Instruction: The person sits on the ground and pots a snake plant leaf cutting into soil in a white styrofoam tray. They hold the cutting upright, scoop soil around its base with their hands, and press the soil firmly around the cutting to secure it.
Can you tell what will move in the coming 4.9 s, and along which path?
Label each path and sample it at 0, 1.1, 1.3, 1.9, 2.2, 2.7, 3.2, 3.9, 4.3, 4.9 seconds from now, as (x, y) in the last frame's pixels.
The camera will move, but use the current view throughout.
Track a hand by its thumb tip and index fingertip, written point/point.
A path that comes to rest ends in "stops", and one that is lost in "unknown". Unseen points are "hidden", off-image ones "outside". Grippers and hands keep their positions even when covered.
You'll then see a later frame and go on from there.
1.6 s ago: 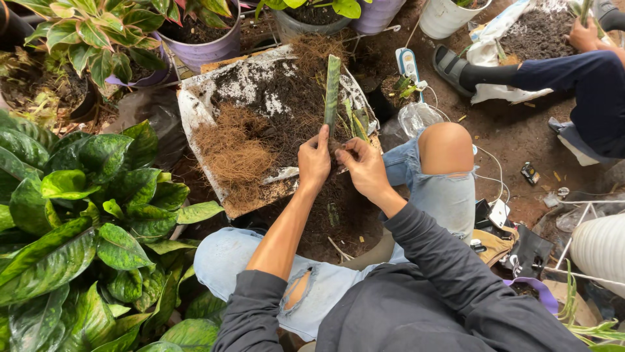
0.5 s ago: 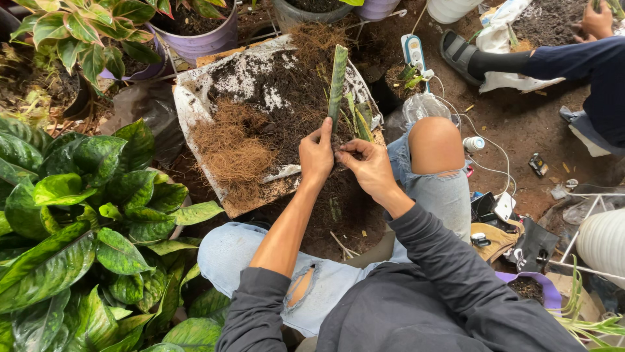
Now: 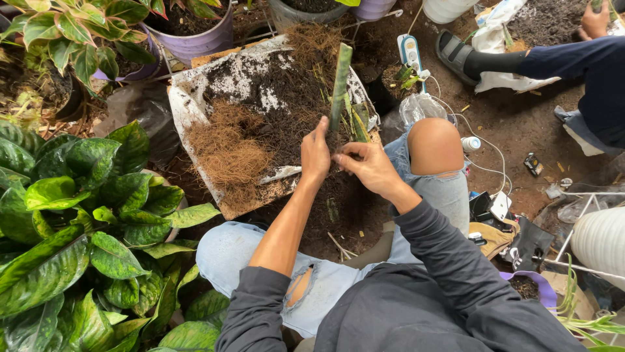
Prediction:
snake plant leaf cutting with soil ball: (338, 98) (370, 91) (398, 85) (501, 104) (476, 91) (405, 63) (345, 19) (320, 6) (318, 8) (315, 15)
left hand: (324, 114)/(333, 128) (365, 103)/(367, 130) (389, 99)/(394, 127) (473, 123)/(469, 107) (462, 114)/(445, 87) (348, 94)/(348, 88) (326, 46)/(337, 65) (302, 43)/(319, 51) (303, 41)/(318, 46) (288, 43)/(314, 58)
right hand: (337, 157)/(338, 162) (402, 136)/(399, 128) (414, 137)/(428, 108) (468, 129)/(453, 111) (437, 127)/(426, 113) (374, 103)/(363, 99) (332, 55)/(325, 50) (340, 19)/(316, 31) (330, 29)/(317, 30) (322, 45)/(311, 35)

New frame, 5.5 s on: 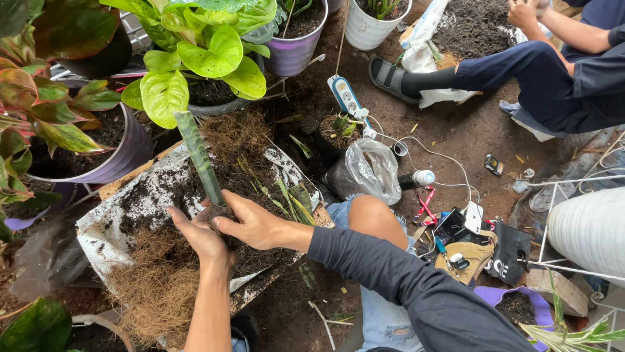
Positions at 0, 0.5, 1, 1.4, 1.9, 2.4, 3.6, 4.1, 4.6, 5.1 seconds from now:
snake plant leaf cutting with soil ball: (204, 168) (215, 166) (212, 167) (212, 169) (191, 219) (173, 243) (244, 161) (286, 138) (258, 159) (264, 146)
left hand: (168, 212)/(221, 200) (180, 211)/(216, 197) (171, 215)/(222, 199) (175, 219)/(232, 207) (185, 254)/(219, 253) (162, 279)/(197, 275) (207, 203)/(217, 193) (250, 209)/(231, 195) (249, 197)/(246, 186) (244, 193)/(230, 176)
right hand: (214, 222)/(204, 203) (215, 219)/(204, 207) (212, 223)/(202, 207) (216, 228)/(206, 207) (202, 273)/(191, 249) (197, 278)/(192, 270) (224, 200)/(208, 190) (260, 164)/(238, 169) (242, 183)/(230, 184) (243, 180)/(235, 179)

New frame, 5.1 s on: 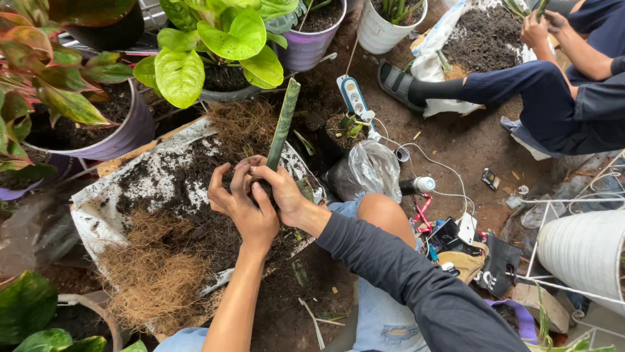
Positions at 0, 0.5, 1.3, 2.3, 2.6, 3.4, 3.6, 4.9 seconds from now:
snake plant leaf cutting with soil ball: (279, 137) (282, 139) (235, 148) (142, 231) (104, 252) (93, 237) (95, 236) (124, 202)
left hand: (256, 183)/(243, 164) (261, 189)/(239, 175) (239, 186)/(254, 180) (179, 256)/(183, 257) (152, 276)/(150, 272) (139, 258)/(140, 253) (139, 254)/(137, 249) (167, 223)/(164, 219)
right hand: (255, 170)/(247, 169) (260, 180)/(252, 177) (247, 177)/(246, 175) (220, 212)/(214, 188) (194, 209)/(189, 189) (151, 219)/(125, 189) (154, 232)/(134, 201) (196, 207)/(199, 195)

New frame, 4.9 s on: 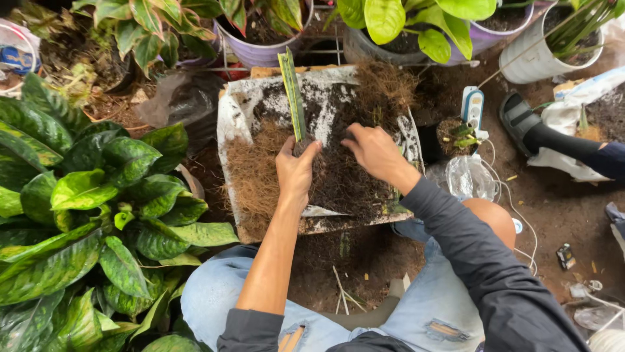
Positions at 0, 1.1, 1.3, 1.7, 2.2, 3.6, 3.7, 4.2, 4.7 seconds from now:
snake plant leaf cutting with soil ball: (295, 108) (350, 81) (343, 69) (350, 59) (340, 61) (324, 63) (324, 62) (330, 61) (331, 58)
left hand: (320, 142)/(311, 138) (363, 112)/(362, 97) (350, 105)/(355, 94) (365, 101)/(353, 90) (355, 95)/(340, 91) (328, 95)/(350, 90) (329, 94)/(350, 90) stops
right hand: (343, 141)/(348, 132) (430, 75)/(420, 98) (413, 73)/(403, 97) (404, 72)/(396, 93) (392, 78)/(380, 88) (362, 110)/(356, 98) (360, 109)/(358, 100) (362, 106)/(367, 108) (363, 114)/(357, 108)

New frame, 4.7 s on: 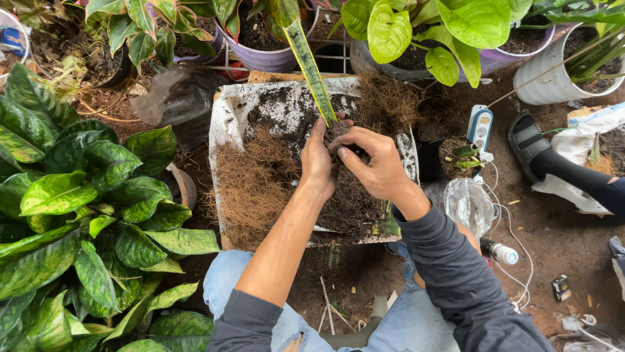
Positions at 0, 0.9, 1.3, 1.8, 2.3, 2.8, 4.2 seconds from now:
snake plant leaf cutting with soil ball: (315, 86) (316, 88) (349, 108) (381, 155) (414, 233) (395, 283) (347, 301)
left hand: (318, 122)/(341, 118) (321, 126)/(337, 119) (345, 143)/(360, 138) (367, 172)/(382, 174) (401, 248)/(410, 249) (388, 293)/(398, 294) (335, 320)/(359, 314)
right hand: (344, 151)/(337, 144) (350, 147)/(347, 129) (360, 160)/(364, 147) (400, 206)/(402, 193) (400, 295)/(410, 289) (391, 351)/(395, 347) (349, 345)/(347, 317)

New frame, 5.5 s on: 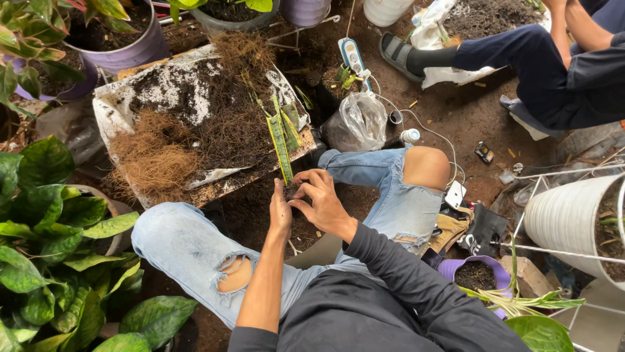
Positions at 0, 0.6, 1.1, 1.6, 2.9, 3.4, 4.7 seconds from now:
snake plant leaf cutting with soil ball: (281, 154) (278, 168) (283, 169) (256, 166) (153, 77) (117, 61) (149, 57)
left hand: (276, 174)/(293, 174) (264, 190)/(288, 180) (269, 188)/(294, 177) (253, 191)/(276, 181) (146, 106)/(190, 120) (122, 90)/(156, 94) (149, 85)/(180, 93)
right hand: (293, 205)/(301, 199) (288, 222)/(287, 209) (291, 219)/(290, 212) (271, 216)/(272, 209) (218, 101)/(218, 88) (202, 84)/(199, 68) (205, 64)/(211, 54)

